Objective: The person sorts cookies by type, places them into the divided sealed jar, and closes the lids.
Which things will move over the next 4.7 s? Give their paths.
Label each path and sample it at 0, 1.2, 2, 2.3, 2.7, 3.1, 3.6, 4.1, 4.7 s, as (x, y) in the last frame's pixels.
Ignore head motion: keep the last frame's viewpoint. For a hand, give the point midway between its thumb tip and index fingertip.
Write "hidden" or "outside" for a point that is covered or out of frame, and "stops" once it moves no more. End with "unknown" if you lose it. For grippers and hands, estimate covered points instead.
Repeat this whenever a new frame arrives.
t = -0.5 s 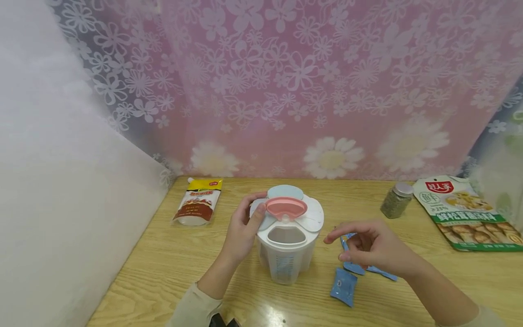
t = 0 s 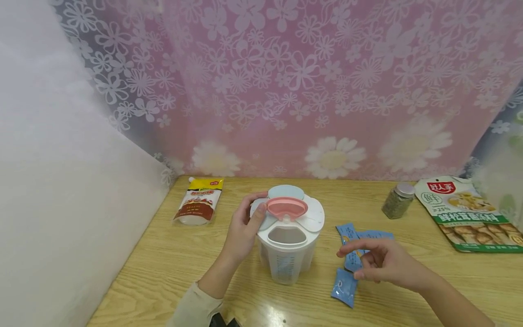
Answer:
small blue cookie packet: (345, 287) (342, 288) (348, 268) (345, 263) (347, 250) (352, 243) (338, 224) (311, 228) (301, 228)
right hand: (354, 261) (347, 280) (351, 269) (351, 261) (352, 252) (354, 247) (340, 235) (320, 238) (316, 238)

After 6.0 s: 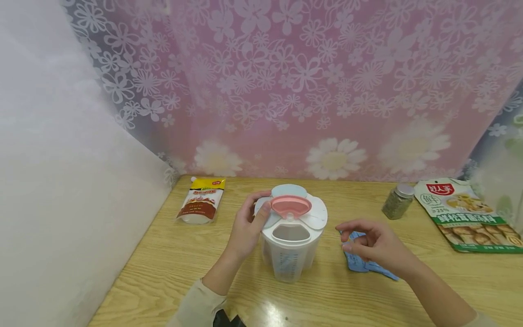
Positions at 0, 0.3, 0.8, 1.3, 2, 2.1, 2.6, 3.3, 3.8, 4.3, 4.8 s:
small blue cookie packet: (355, 261) (355, 261) (355, 261) (355, 261) (357, 256) (356, 255) (355, 252) (357, 246) (341, 232) (307, 218) (288, 238)
right hand: (346, 236) (353, 239) (357, 250) (355, 251) (361, 247) (360, 249) (360, 246) (361, 238) (352, 228) (324, 218) (311, 229)

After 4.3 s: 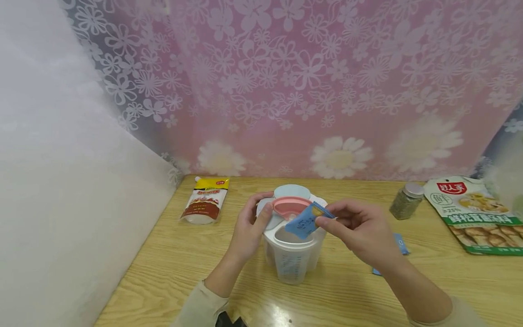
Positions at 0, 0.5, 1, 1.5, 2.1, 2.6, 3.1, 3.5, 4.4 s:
small blue cookie packet: (309, 221) (290, 240) hidden hidden hidden hidden hidden hidden hidden
right hand: (327, 221) (313, 232) (324, 232) (344, 236) (357, 232) (359, 236) (360, 232) (358, 232) (356, 232)

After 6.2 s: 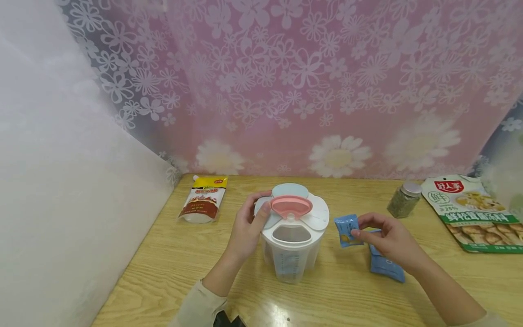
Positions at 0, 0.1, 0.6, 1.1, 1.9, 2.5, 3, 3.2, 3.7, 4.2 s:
small blue cookie packet: (349, 231) (348, 231) (347, 230) (345, 228) (298, 229) hidden hidden hidden hidden hidden
right hand: (359, 229) (358, 228) (359, 227) (359, 222) (316, 228) (322, 234) (347, 234) (354, 233) (371, 234) (376, 246)

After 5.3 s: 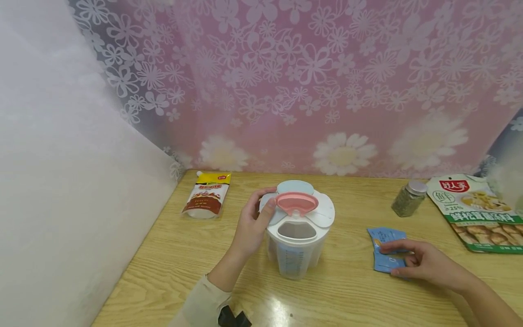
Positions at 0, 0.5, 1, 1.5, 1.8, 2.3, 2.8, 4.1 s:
small blue cookie packet: (390, 263) (392, 263) (397, 264) (392, 265) (389, 264) (378, 257) (375, 250) (337, 217)
right hand: (392, 257) (391, 260) (395, 260) (395, 257) (391, 254) (385, 248) (382, 244) (341, 216)

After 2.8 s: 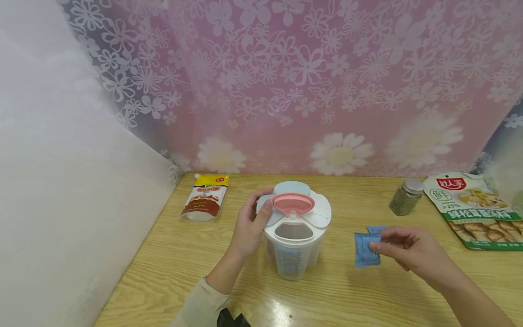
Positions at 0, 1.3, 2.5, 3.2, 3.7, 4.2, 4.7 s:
small blue cookie packet: (368, 249) (321, 219) hidden hidden hidden hidden hidden
right hand: (379, 243) (336, 216) (329, 229) (358, 229) (371, 236) (379, 238) (383, 234)

